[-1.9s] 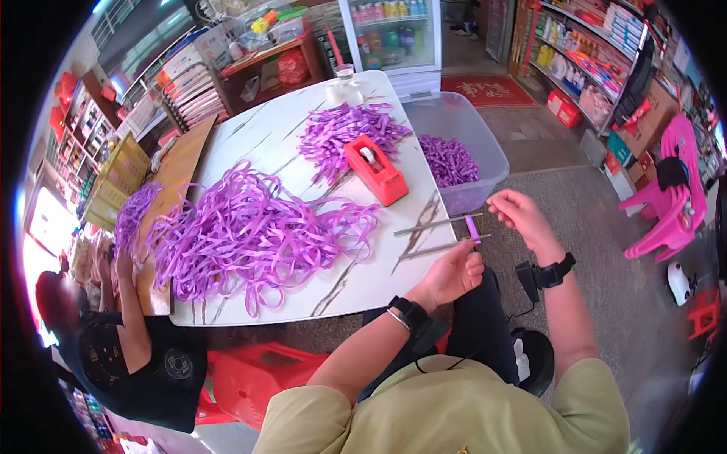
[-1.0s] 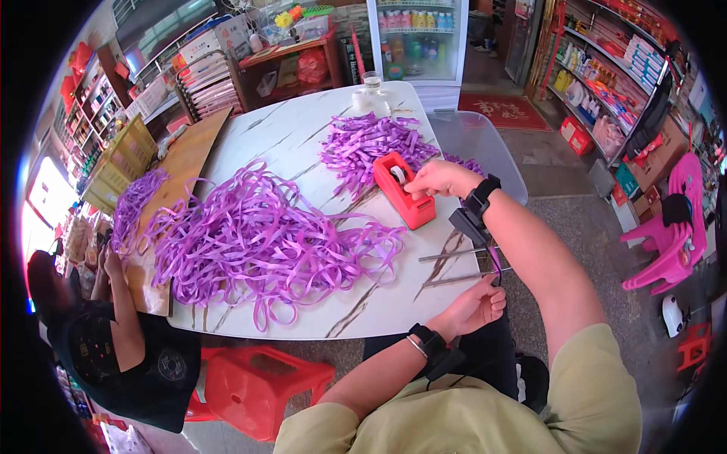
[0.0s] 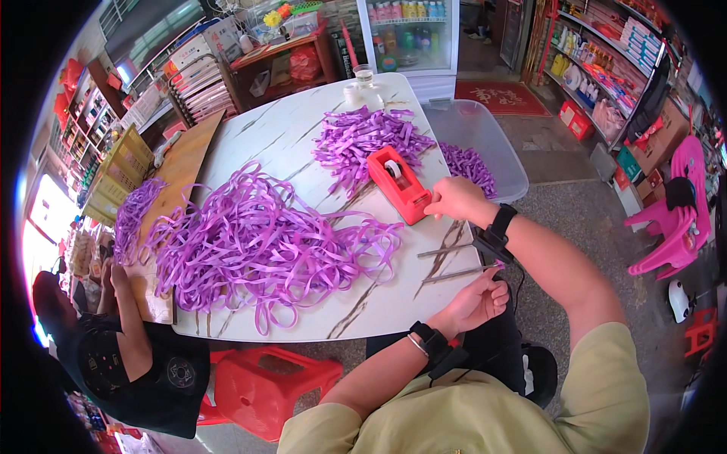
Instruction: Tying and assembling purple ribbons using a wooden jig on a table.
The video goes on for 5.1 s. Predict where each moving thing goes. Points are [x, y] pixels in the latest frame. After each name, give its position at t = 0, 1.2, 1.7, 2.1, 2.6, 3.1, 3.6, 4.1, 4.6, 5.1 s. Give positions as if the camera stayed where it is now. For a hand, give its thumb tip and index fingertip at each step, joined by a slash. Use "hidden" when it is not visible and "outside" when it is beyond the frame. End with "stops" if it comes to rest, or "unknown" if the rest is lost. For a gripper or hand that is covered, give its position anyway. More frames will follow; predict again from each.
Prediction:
right hand: [431, 213]/[441, 213] [492, 254]/[502, 250] [494, 255]/[505, 247] [496, 255]/[510, 240] [500, 248]/[520, 237] [486, 261]/[474, 263] [483, 256]/[472, 256] [490, 254]/[487, 259] [508, 247]/[499, 258] [505, 246]/[502, 249]

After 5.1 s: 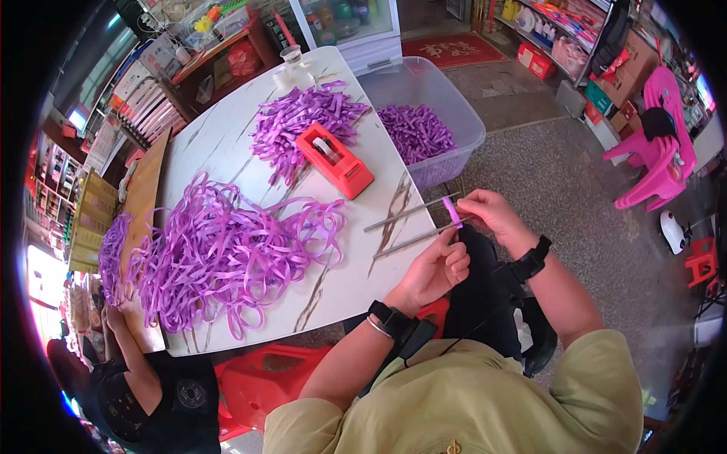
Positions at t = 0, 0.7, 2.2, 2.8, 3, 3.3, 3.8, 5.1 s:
right hand: [463, 202]/[462, 206] [466, 202]/[465, 208] [445, 219]/[437, 225] [466, 199]/[467, 211] [450, 210]/[462, 211] [456, 207]/[458, 213] [449, 213]/[438, 219] [460, 199]/[456, 208]

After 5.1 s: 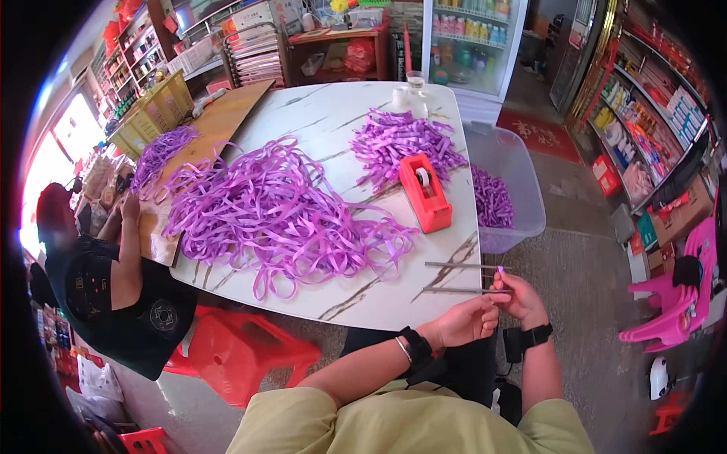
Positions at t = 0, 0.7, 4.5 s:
wound purple ribbon bundle: [502, 278] [570, 276] hidden
left hand: [491, 304]/[509, 299] [496, 303]/[514, 299] [402, 218]/[406, 204]
right hand: [504, 273]/[498, 278] [571, 275]/[562, 279] [434, 297]/[433, 293]

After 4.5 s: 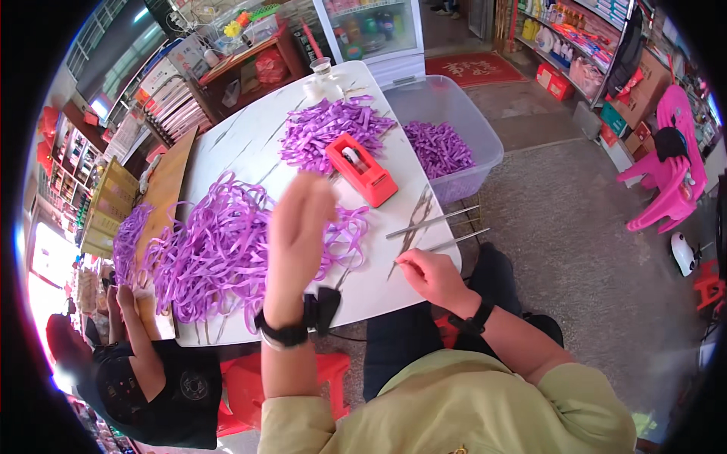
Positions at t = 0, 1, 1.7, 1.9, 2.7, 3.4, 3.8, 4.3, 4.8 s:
purple ribbon loop: hidden [252, 176] [375, 268] [382, 271] [414, 284] [429, 258] [449, 242] [476, 261] [490, 215]
left hand: [315, 210]/[316, 195] [246, 113]/[255, 137] [353, 250]/[361, 267] [362, 257]/[384, 265] [400, 276]/[404, 284] [371, 252]/[375, 274] [332, 257]/[346, 267] [382, 247]/[391, 256] [441, 198]/[440, 193]
right hand: [405, 268]/[402, 264] [404, 266]/[401, 261] [417, 267]/[405, 282] [422, 268]/[415, 278] [429, 292]/[431, 277] [483, 238]/[489, 256] [563, 196]/[562, 220] [557, 241]/[556, 252] [495, 209]/[488, 210]

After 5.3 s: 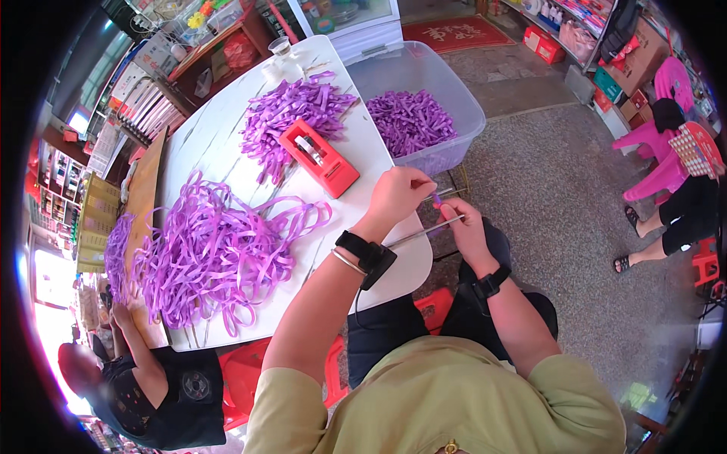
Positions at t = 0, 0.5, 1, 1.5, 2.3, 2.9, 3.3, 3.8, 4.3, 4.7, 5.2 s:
purple ribbon loop: [437, 201] [434, 209] [443, 224] [461, 265] [462, 273] [475, 277] [439, 148] [416, 171] [416, 170] [436, 212] [448, 242]
right hand: [443, 209]/[437, 207] [441, 212]/[435, 214] [461, 258]/[453, 256] [476, 346]/[477, 344] [483, 360]/[478, 357] [504, 367]/[499, 360] [441, 87]/[422, 96] [393, 111]/[383, 121] [398, 110]/[385, 117] [420, 177]/[418, 186] [469, 292]/[460, 296]

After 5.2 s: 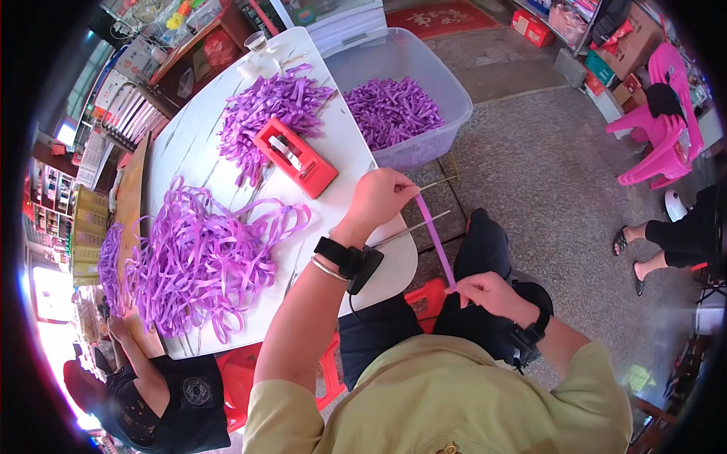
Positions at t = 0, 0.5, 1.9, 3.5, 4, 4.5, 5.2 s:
purple ribbon loop: [435, 238] [428, 219] [416, 190] [420, 209] [421, 208] [422, 209] [434, 238]
left hand: [414, 193]/[409, 190] [414, 193]/[410, 191] [403, 181]/[397, 178] [411, 193]/[406, 188] unknown
right hand: [458, 289]/[450, 294] [461, 240]/[442, 242] [408, 151]/[398, 159] [424, 230]/[424, 246] [421, 220]/[420, 236] [422, 218]/[424, 239] [454, 288]/[449, 285]

